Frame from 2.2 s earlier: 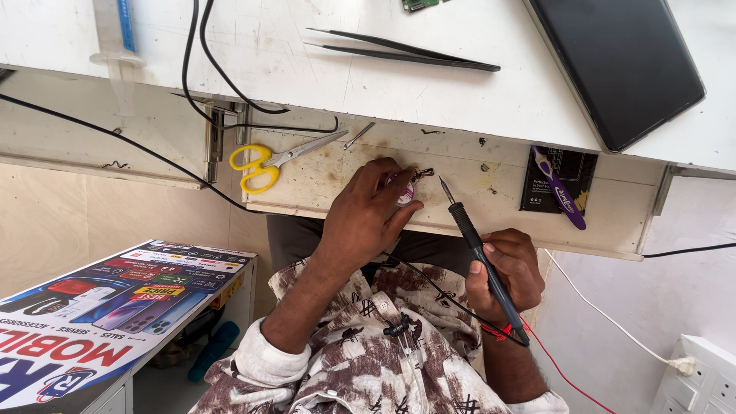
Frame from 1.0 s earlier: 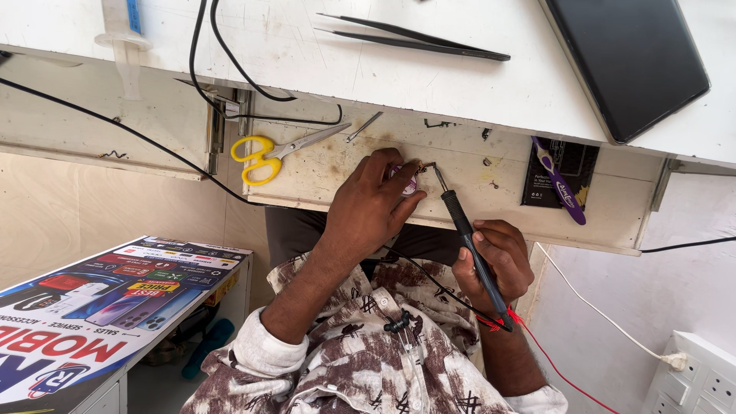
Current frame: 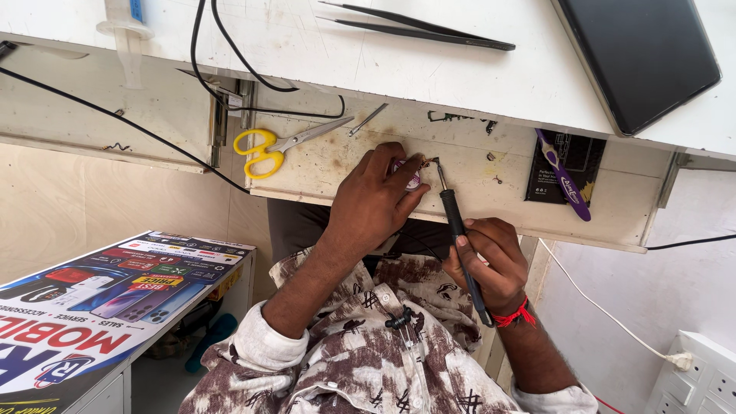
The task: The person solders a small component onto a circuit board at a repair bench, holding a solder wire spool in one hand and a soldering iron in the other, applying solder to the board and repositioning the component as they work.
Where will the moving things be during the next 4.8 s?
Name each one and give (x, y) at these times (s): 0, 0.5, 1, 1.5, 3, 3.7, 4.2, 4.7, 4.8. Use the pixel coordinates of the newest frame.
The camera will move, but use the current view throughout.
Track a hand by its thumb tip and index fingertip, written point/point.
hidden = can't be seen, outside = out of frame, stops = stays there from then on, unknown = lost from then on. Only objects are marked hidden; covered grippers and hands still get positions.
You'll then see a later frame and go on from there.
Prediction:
black soldering iron: (463, 240) (464, 243) (491, 258) (493, 245) (494, 244) (486, 243) (487, 247) (487, 245) (487, 241)
small purple and white solder spool: (409, 176) (410, 178) (409, 177) (411, 177) (409, 169) (395, 157) (385, 167) (400, 163) (403, 163)
left hand: (424, 192)/(417, 161) (425, 192)/(417, 162) (424, 191)/(419, 160) (425, 195)/(419, 158) (421, 187)/(424, 145) (407, 172)/(400, 136) (388, 178)/(383, 156) (408, 184)/(408, 158) (413, 184)/(415, 153)
right hand: (454, 242)/(461, 242) (457, 251)/(464, 250) (488, 263)/(500, 258) (486, 251)/(500, 247) (485, 246)/(498, 242) (483, 247)/(494, 240) (484, 253)/(495, 246) (483, 247)/(495, 243) (483, 246)/(493, 242)

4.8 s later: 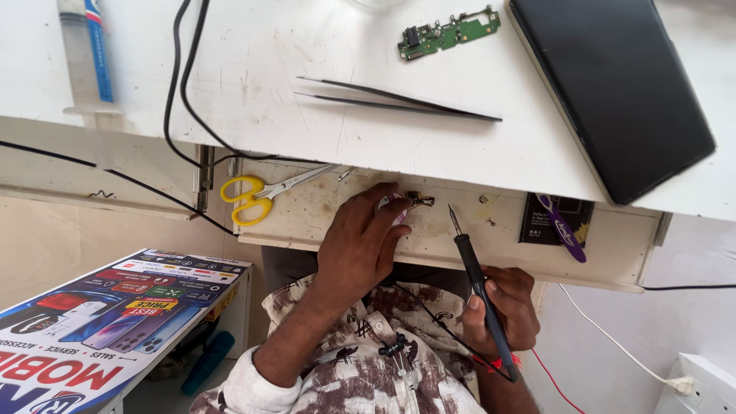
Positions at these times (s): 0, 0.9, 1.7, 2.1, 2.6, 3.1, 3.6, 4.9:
black soldering iron: (482, 287) (469, 285) (465, 283) (461, 281) (461, 280) (460, 278) (458, 279) (491, 284)
left hand: (404, 230)/(406, 200) (416, 233)/(413, 199) (418, 233)/(414, 199) (417, 234)/(414, 199) (417, 233)/(415, 198) (416, 232)/(414, 199) (416, 229)/(413, 198) (405, 225)/(394, 187)
right hand: (477, 292)/(488, 288) (463, 287)/(476, 282) (455, 285)/(469, 280) (449, 283)/(462, 279) (452, 280)/(464, 282) (447, 276)/(461, 279) (447, 277)/(455, 281) (483, 287)/(497, 281)

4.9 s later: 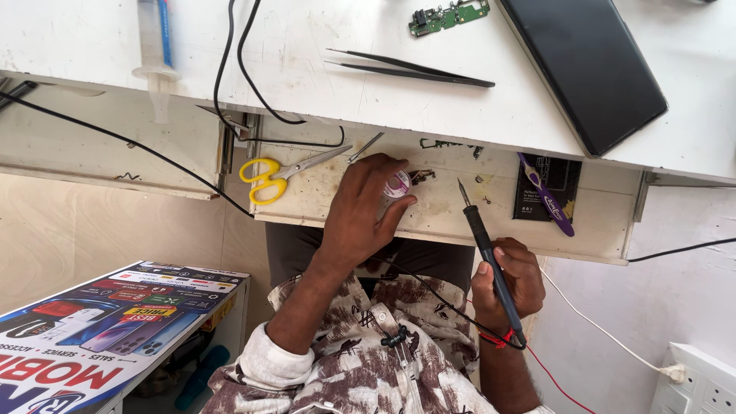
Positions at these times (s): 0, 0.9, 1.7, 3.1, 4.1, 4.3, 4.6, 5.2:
black soldering iron: (491, 256) (479, 258) (480, 265) (463, 270) (503, 272) (519, 258) (545, 253) (536, 261)
small purple and white solder spool: (397, 184) (383, 184) hidden (385, 202) (377, 201) (365, 201) (354, 207) (388, 222)
left hand: (411, 199)/(402, 162) (399, 200)/(379, 173) (394, 226)/(386, 215) (403, 217)/(386, 183) (395, 214)/(378, 181) (380, 213)/(368, 183) (363, 217)/(359, 191) (410, 234)/(391, 200)
right hand: (484, 258)/(497, 254) (473, 258)/(484, 254) (476, 265)/(487, 260) (455, 272)/(468, 266) (508, 295)/(521, 270) (533, 296)/(536, 251) (534, 255)/(558, 246) (526, 261)/(547, 251)

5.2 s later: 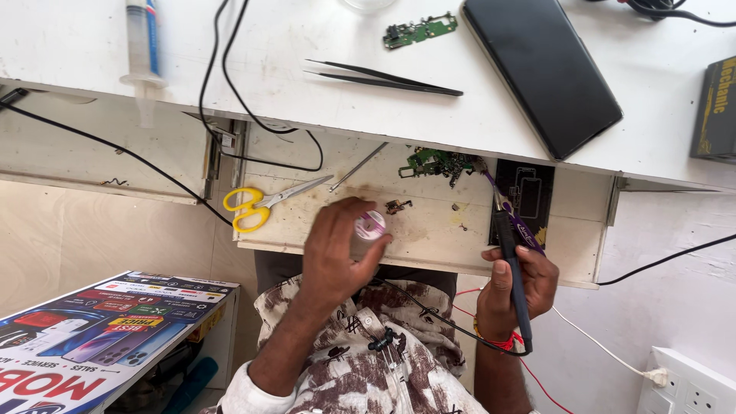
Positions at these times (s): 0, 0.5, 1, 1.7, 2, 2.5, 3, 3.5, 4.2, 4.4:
black soldering iron: (512, 263) (518, 286) (491, 280) (484, 288) (480, 294) (474, 296) (465, 295) (467, 292) (462, 293) (458, 291)
small purple and white solder spool: (369, 225) (419, 229) (427, 228) (386, 233) (384, 228) (399, 234) (402, 232) (405, 230) (407, 224) (406, 223)
left hand: (391, 237)/(371, 204) (435, 246)/(424, 211) (445, 241)/(428, 216) (405, 244)/(390, 218) (400, 244)/(389, 211) (416, 252)/(404, 219) (419, 250)/(407, 219) (421, 249)/(410, 217) (420, 242)/(414, 207) (419, 241)/(415, 207)
right hand: (502, 263)/(523, 253) (509, 283)/(528, 274) (479, 273)/(497, 261) (472, 282)/(485, 267) (469, 288)/(478, 274) (464, 290)/(475, 280) (454, 289)/(467, 282) (454, 287)/(467, 278) (447, 287)/(462, 279) (446, 288)/(460, 278)

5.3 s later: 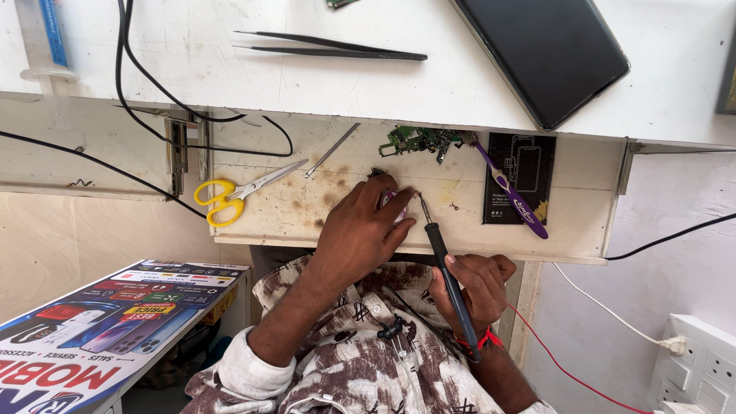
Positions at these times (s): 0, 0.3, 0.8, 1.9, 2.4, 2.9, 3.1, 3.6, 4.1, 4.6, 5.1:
black soldering iron: (450, 275) (456, 279) (482, 268) (506, 246) (509, 247) (497, 245) (499, 247) (494, 250) stops
small purple and white solder spool: (393, 207) (386, 215) (292, 201) (245, 156) stops
tiny metal charging connector: (417, 193) (417, 193) (417, 193) (417, 193) (406, 232) (388, 290) (371, 297) (385, 325) (398, 345) (302, 228) (348, 240)
left hand: (410, 223)/(407, 193) (403, 231)/(390, 191) (313, 210)/(278, 185) (391, 197)/(399, 180) (415, 209)/(412, 202) (385, 296)/(375, 285) (368, 306)/(357, 294) (388, 339)/(369, 329) (400, 355)/(395, 352) (302, 230)/(290, 224) (377, 209)/(376, 203)
right hand: (437, 269)/(449, 260) (444, 275)/(458, 268) (473, 265)/(488, 253) (513, 246)/(520, 221) (513, 244)/(521, 226) (501, 243)/(506, 229) (505, 242)/(510, 231) (501, 244)/(508, 232) (498, 247)/(505, 235) (490, 250)/(503, 237) (477, 266)/(502, 240)

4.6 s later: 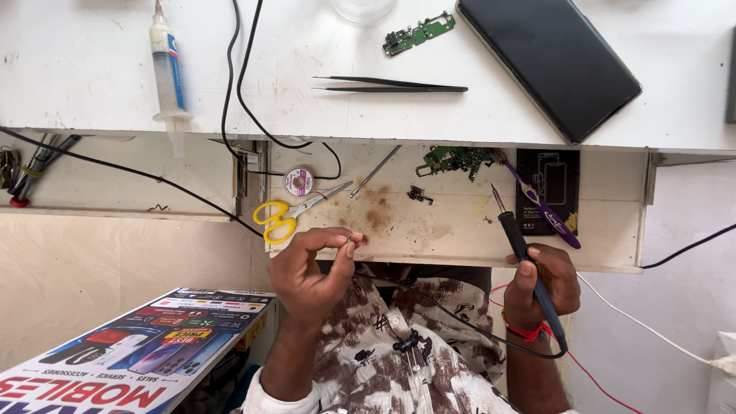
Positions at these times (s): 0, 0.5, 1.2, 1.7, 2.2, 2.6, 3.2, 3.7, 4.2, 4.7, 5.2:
black soldering iron: (529, 263) (529, 263) (490, 271) (505, 278) (521, 275) (535, 292) (510, 295) (498, 295) (491, 299) (508, 303) (510, 297)
small dark circuit board piece: (420, 195) (420, 195) (420, 195) (420, 195) (424, 198) (411, 194) (448, 281) (445, 286) (449, 287) (456, 290) (451, 293)
tiny metal charging connector: (355, 241) (396, 252) (452, 266) (466, 273) (484, 270) (496, 293) (464, 291) (459, 282) (458, 284) (466, 288) (463, 294)
left hand: (355, 243)/(345, 238) (417, 225)/(417, 220) (453, 274)/(436, 274) (399, 240)/(404, 232) (420, 206)/(418, 183) (407, 201)/(404, 194) (442, 292)/(439, 268) (444, 302)/(443, 274) (444, 301)/(445, 278) (455, 296)/(452, 283) (452, 300)/(453, 289)
right hand: (529, 260)/(539, 248) (518, 275)/(538, 250) (462, 271)/(483, 257) (474, 276)/(503, 266) (493, 270)/(523, 260) (504, 296)/(538, 280) (473, 293)/(509, 283) (463, 287)/(495, 278) (460, 284)/(482, 287) (467, 292)/(504, 295) (478, 294)/(506, 281)

